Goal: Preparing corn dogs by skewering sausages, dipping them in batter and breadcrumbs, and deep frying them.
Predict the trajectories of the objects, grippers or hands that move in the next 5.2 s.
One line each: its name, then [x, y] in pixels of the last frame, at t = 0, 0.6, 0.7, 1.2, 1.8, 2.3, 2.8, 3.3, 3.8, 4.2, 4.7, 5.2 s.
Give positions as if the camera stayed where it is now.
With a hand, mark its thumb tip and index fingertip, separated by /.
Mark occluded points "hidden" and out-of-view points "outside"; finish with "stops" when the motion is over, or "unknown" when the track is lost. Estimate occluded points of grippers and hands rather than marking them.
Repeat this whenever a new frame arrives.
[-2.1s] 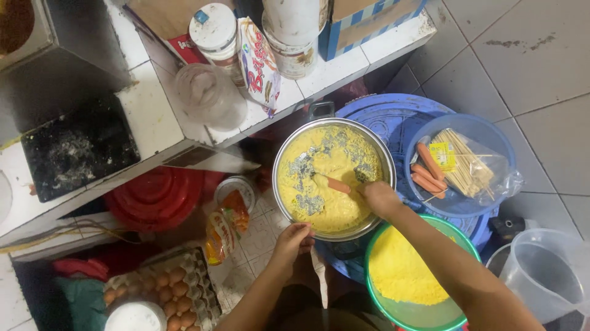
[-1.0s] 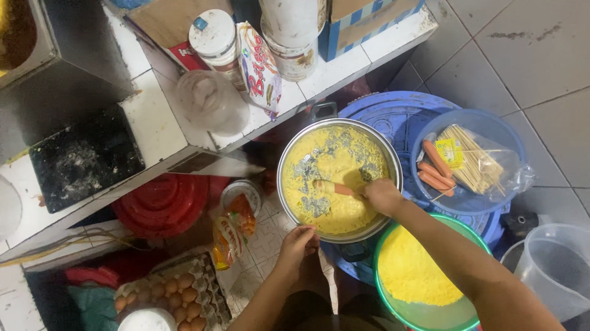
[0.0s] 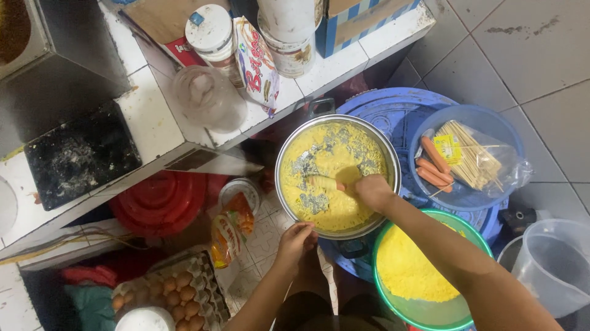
skewered sausage (corn dog): [326, 183] [324, 183] [322, 186] [325, 184] [328, 182] [371, 209] [401, 257] [408, 254] [427, 243] [416, 248] [428, 249] [370, 136]
left hand: [310, 227]/[314, 226] [310, 227]/[313, 226] [310, 226]/[313, 226] [311, 226]/[314, 226] [312, 226]/[315, 226] [322, 231]/[325, 231] [383, 273]/[377, 271] [384, 272]/[377, 267] [386, 270]/[381, 266] [386, 271]/[381, 265] [400, 274]/[394, 267] [329, 159]/[345, 161]
right hand: [353, 192]/[355, 191] [350, 188]/[357, 187] [346, 194]/[354, 193] [351, 191]/[353, 189] [348, 199]/[352, 199] [400, 244]/[392, 245] [427, 293]/[428, 292] [420, 283]/[420, 277] [437, 275]/[433, 270] [434, 282]/[431, 276] [443, 280]/[442, 279] [390, 181]/[396, 175]

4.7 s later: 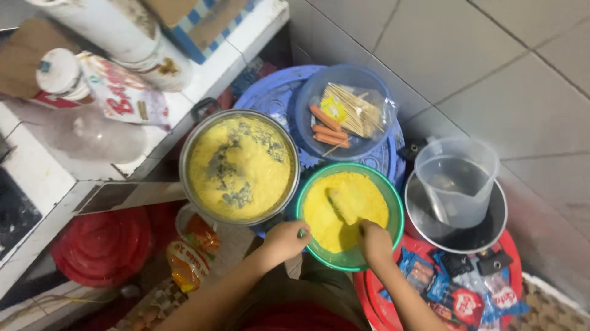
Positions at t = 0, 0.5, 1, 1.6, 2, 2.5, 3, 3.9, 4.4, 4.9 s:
skewered sausage (corn dog): [343, 206] [224, 124] outside outside hidden hidden hidden hidden hidden hidden
green bowl of breadcrumbs: [350, 217] [350, 217] [350, 217] [350, 217] [350, 217] [350, 217] [341, 217] [359, 212] [340, 218] [338, 215]
left hand: [310, 236]/[308, 232] [194, 157]/[210, 153] outside [3, 205]/[20, 199] [55, 196]/[77, 195] [234, 220]/[245, 223] [294, 241]/[294, 238] [320, 239]/[321, 237] [321, 259]/[324, 257] [312, 234]/[321, 240]
right hand: [360, 228]/[361, 228] [254, 157]/[258, 151] outside outside [137, 150]/[146, 170] [329, 216]/[333, 208] [354, 218]/[354, 212] [345, 247]/[346, 239] [343, 227]/[345, 224] [331, 168]/[338, 159]

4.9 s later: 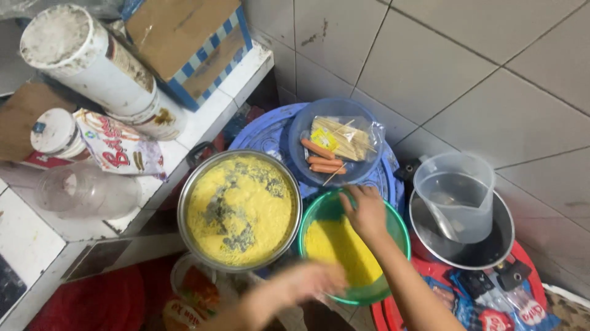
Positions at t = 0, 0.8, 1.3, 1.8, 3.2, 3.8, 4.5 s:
sausage (corn dog): [317, 149] [324, 139] [290, 179] [260, 210] [261, 230] [253, 232] [252, 232]
wooden skewer: [334, 174] [362, 189] [322, 230] [302, 250] [282, 219] [279, 223] [276, 222]
left hand: [331, 270]/[340, 276] [332, 138]/[327, 135] [282, 164]/[292, 160] [250, 198]/[262, 194] [227, 268]/[231, 269] stops
right hand: [341, 196]/[346, 186] [374, 208]/[370, 198] [333, 259]/[336, 249] [305, 273]/[308, 273] [283, 220]/[277, 219] [276, 223]/[277, 222] [277, 223]/[275, 221]

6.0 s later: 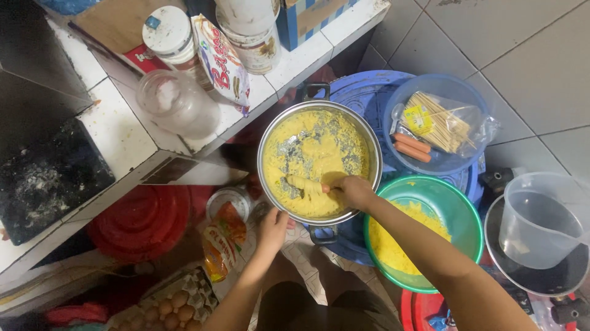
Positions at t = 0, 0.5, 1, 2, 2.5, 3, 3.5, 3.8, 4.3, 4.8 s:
sausage (corn dog): [308, 185] [306, 184] [313, 175] [419, 218] [414, 218] [409, 220] [425, 203] [337, 146] outside [0, 42]
wooden skewer: [335, 189] [331, 189] [335, 190] hidden hidden [419, 248] [426, 235] [353, 185] outside hidden
left hand: [286, 211]/[289, 214] [287, 210]/[290, 213] [291, 211]/[294, 212] [370, 245]/[363, 251] [371, 245]/[365, 252] [383, 254]/[377, 259] [366, 208]/[372, 210] [293, 160]/[316, 159] [35, 160]/[55, 138] outside
right hand: [332, 193]/[330, 188] [331, 193]/[330, 189] [339, 193]/[334, 193] [435, 247]/[435, 249] [420, 253]/[417, 245] [420, 253]/[418, 248] [423, 244]/[426, 247] [353, 193]/[356, 191] outside [12, 39]/[24, 36]

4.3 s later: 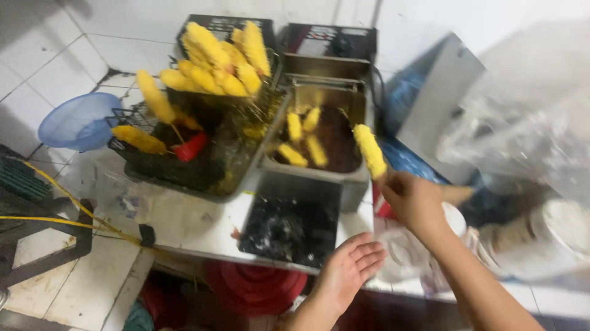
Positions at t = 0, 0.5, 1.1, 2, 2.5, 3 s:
sausage (corn dog): [370, 152] [339, 145] hidden hidden hidden hidden
red-handled tongs: [191, 147] [191, 147] [179, 131] [355, 116] [315, 146] [334, 138]
breaded corn dog: [292, 155] [292, 155] [292, 155] [292, 155] [290, 151] [297, 128]
left hand: [353, 241]/[369, 238] [212, 180]/[194, 168] [172, 135]/[167, 132] [331, 226]/[331, 205] [306, 239]/[308, 229] [316, 251]/[320, 243]
right hand: [383, 189]/[386, 184] [348, 149]/[351, 150] [255, 140]/[267, 151] [340, 122]/[350, 130] [319, 154]/[322, 133] [337, 151]/[336, 133]

